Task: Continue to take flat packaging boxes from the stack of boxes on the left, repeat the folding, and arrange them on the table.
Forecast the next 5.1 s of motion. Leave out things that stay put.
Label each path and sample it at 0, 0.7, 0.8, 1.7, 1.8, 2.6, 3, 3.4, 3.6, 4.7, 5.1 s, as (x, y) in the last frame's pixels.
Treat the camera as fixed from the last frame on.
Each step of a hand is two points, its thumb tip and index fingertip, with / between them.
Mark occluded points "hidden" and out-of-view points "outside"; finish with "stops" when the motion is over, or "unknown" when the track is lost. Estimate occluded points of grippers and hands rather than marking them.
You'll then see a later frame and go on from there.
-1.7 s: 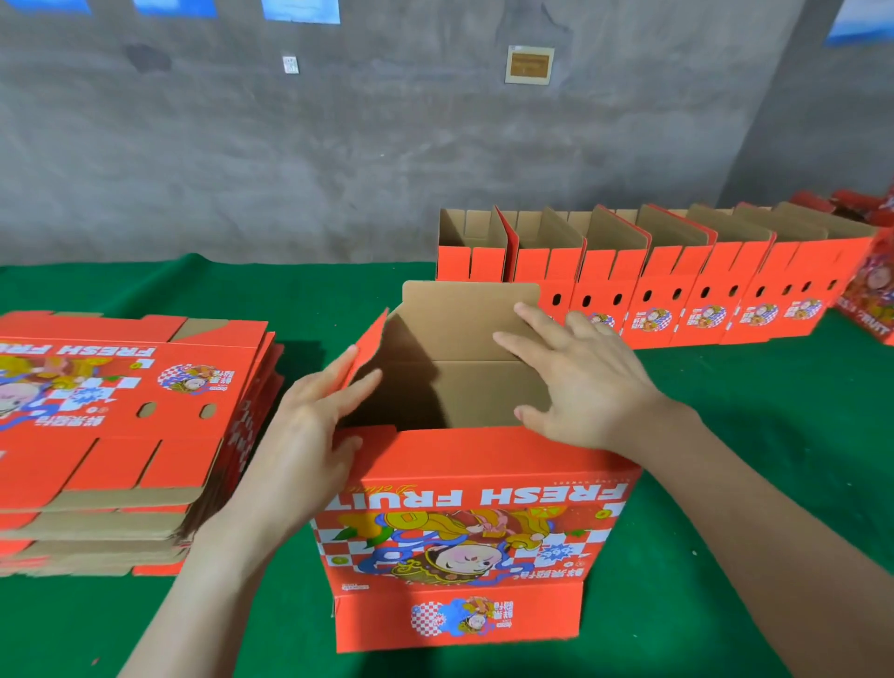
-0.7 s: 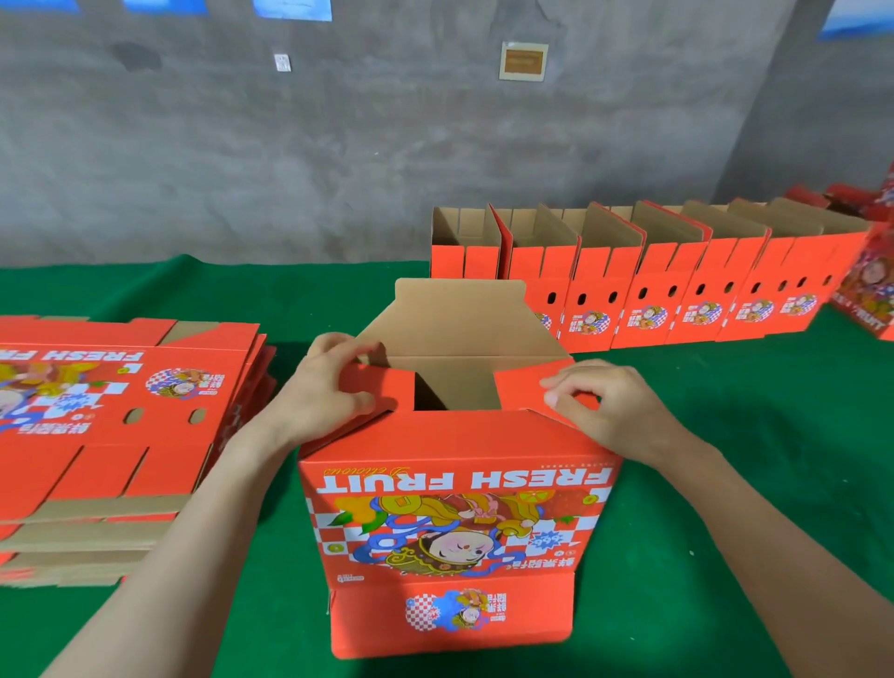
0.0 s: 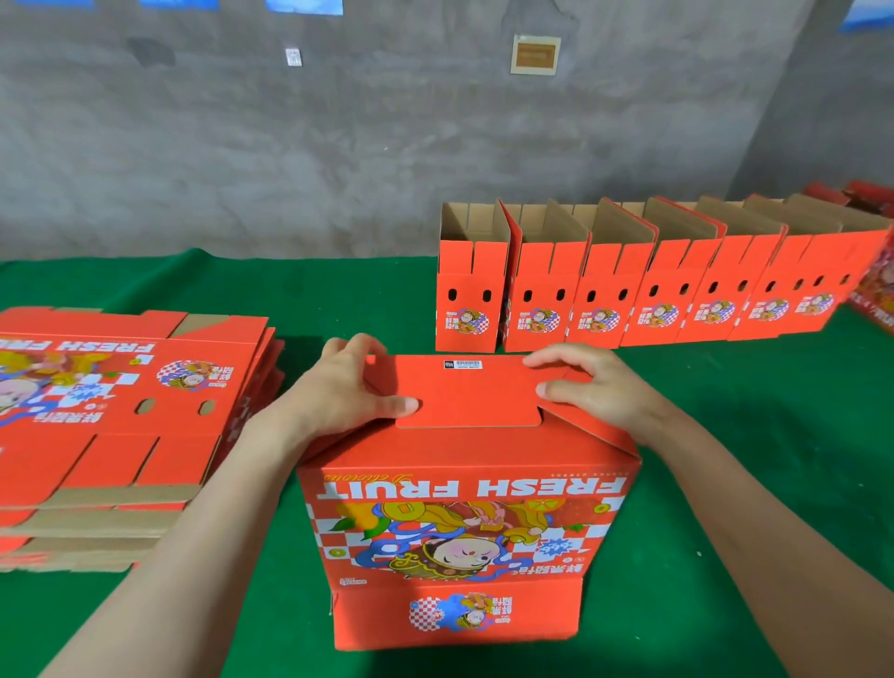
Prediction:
red fruit packaging box: (464, 482) (463, 491) (464, 489) (443, 424) (440, 402) (480, 398) (480, 395) (441, 427) (441, 427) (352, 313) (383, 272)
left hand: (417, 406)/(390, 355) (418, 423)/(393, 357) (418, 413)/(392, 347) (374, 344)/(334, 281) (368, 335)/(324, 259) (351, 363)/(354, 385) (406, 338)/(394, 322) (369, 338)/(398, 356) (399, 361)/(367, 360) (269, 356)/(261, 331) (267, 345)/(259, 338)
right hand: (532, 390)/(520, 365) (524, 414)/(530, 385) (527, 409)/(532, 381) (561, 443)/(558, 462) (561, 431)/(550, 445) (544, 402)/(573, 333) (489, 455)/(489, 403) (463, 544)/(444, 488) (466, 543)/(433, 489) (378, 408)/(342, 355) (399, 340)/(371, 299)

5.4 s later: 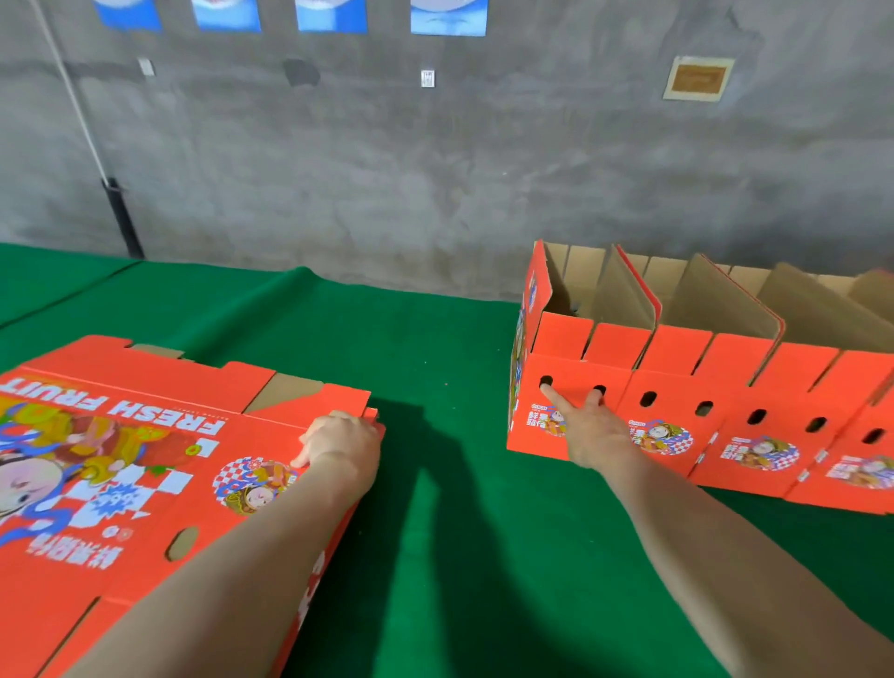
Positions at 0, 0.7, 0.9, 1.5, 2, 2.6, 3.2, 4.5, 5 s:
red fruit packaging box: (577, 356) (663, 374) (666, 375) hidden hidden hidden hidden hidden hidden
red fruit packaging box: (105, 496) (105, 496) (105, 496) (78, 517) (228, 604) outside outside hidden hidden
left hand: (359, 441)/(360, 424) (357, 448)/(352, 433) (359, 447)/(351, 434) (197, 529)/(153, 459) (268, 639)/(275, 584) (377, 557)/(357, 533) outside unknown
right hand: (590, 441)/(542, 378) (667, 469)/(624, 395) (620, 463)/(617, 401) (310, 550)/(339, 545) (466, 570)/(475, 607) outside outside unknown

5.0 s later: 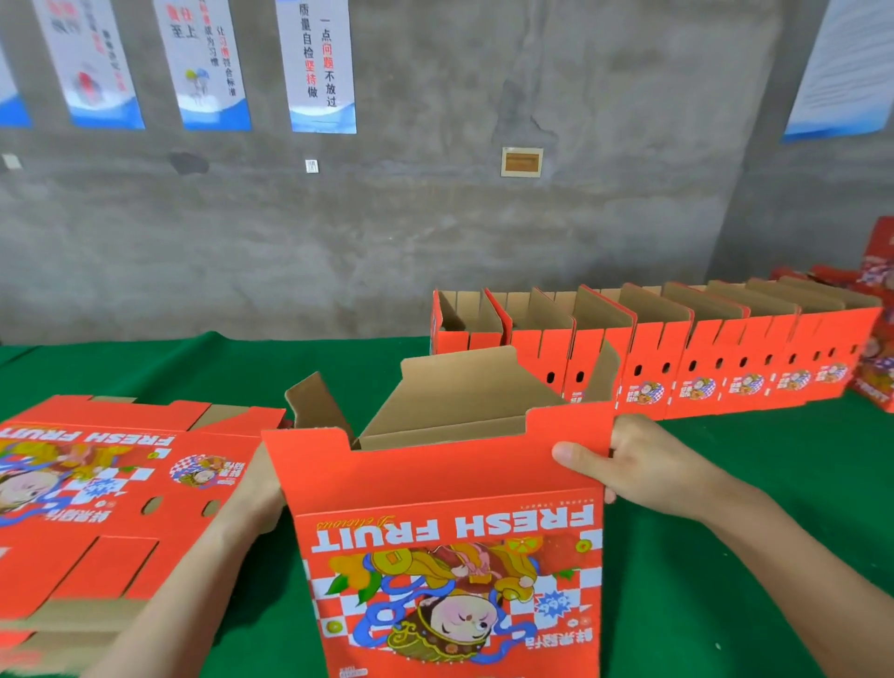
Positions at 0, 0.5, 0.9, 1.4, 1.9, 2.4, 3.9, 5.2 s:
red fruit packaging box: (450, 524) (460, 497) (459, 518) (457, 524) (455, 523) (453, 522) (454, 547) (459, 555)
right hand: (560, 449)/(549, 466) (586, 450)/(574, 462) (569, 420)/(568, 467) (546, 461)/(547, 428) (551, 466)/(544, 410) (514, 471)/(482, 416) (538, 461)/(533, 461) (490, 463)/(501, 456)

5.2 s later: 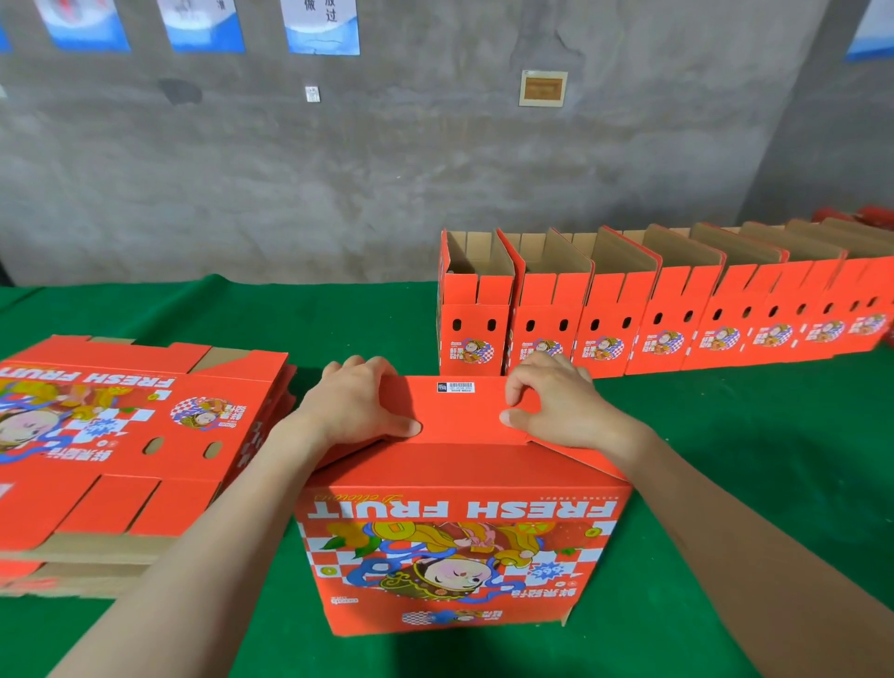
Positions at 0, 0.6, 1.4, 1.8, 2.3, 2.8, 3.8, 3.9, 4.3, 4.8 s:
red fruit packaging box: (461, 503) (457, 506) (415, 427) (459, 435) (418, 449) (381, 407) (386, 298) (402, 296) stops
left hand: (420, 426)/(396, 374) (374, 402)/(339, 358) (270, 339)/(253, 355) (324, 384)/(297, 360) (401, 382)/(380, 375) (354, 392)/(334, 348) (275, 385)/(268, 368) (273, 384)/(264, 370) (274, 386)/(260, 372) (275, 387)/(254, 375)
right hand: (496, 412)/(508, 405) (542, 333)/(540, 335) (551, 364)/(535, 387) (498, 414)/(524, 381) (405, 523)/(414, 477) (424, 541)/(384, 475) (417, 369)/(388, 329) (426, 364)/(398, 324) (434, 361)/(401, 319) (418, 363)/(403, 324)

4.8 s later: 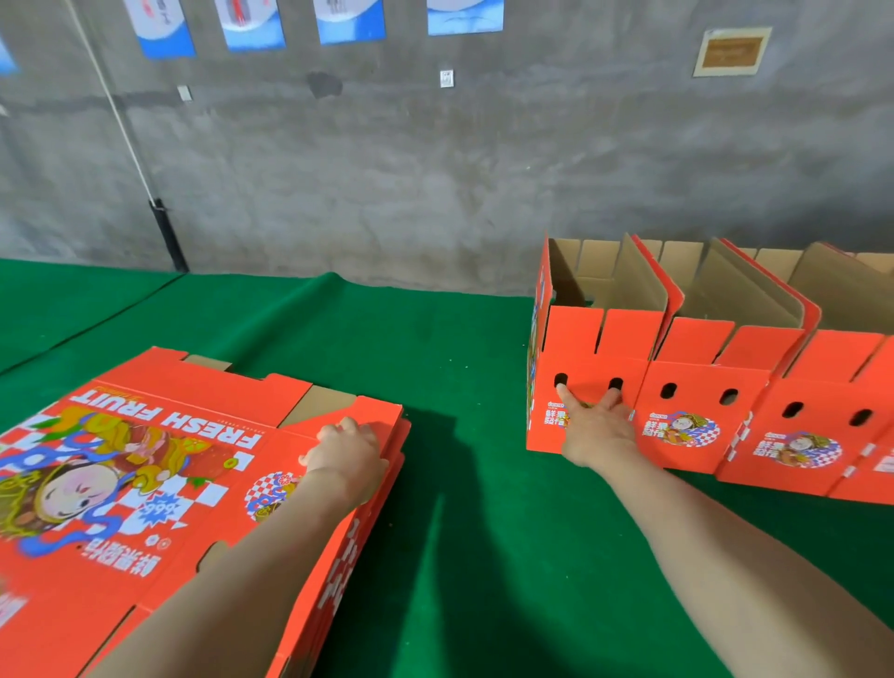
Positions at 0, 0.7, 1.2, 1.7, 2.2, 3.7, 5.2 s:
red fruit packaging box: (594, 350) (624, 344) stops
red fruit packaging box: (140, 503) (169, 547) (406, 606) outside outside hidden hidden
left hand: (383, 457)/(359, 432) (299, 572)/(278, 508) (338, 583)/(316, 512) (449, 536)/(455, 519) outside outside outside
right hand: (585, 444)/(563, 378) (371, 563)/(361, 592) (667, 586)/(656, 591) outside outside unknown

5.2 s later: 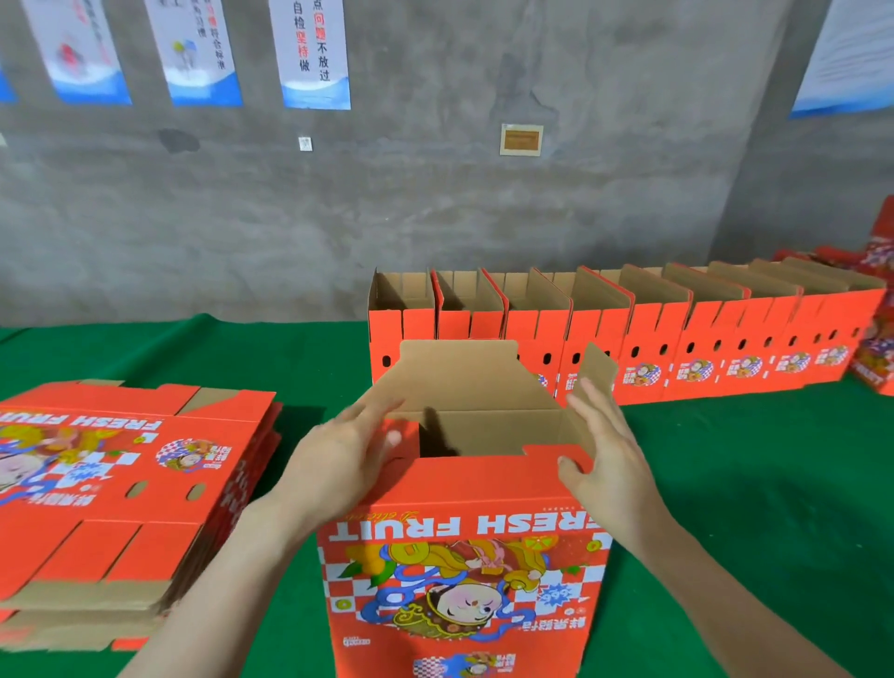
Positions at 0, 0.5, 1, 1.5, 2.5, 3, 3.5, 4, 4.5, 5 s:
red fruit packaging box: (461, 517) (461, 521) (464, 540) (466, 537) (467, 535) (459, 507) (450, 478) (461, 462) (496, 465) (486, 463)
left hand: (395, 433)/(401, 382) (397, 439)/(400, 382) (372, 423)/(398, 425) (428, 459)/(413, 415) (362, 400)/(337, 371) unknown
right hand: (567, 455)/(567, 388) (553, 460)/(549, 425) (568, 459)/(553, 452) (520, 445)/(506, 409) (515, 435)/(511, 404) unknown

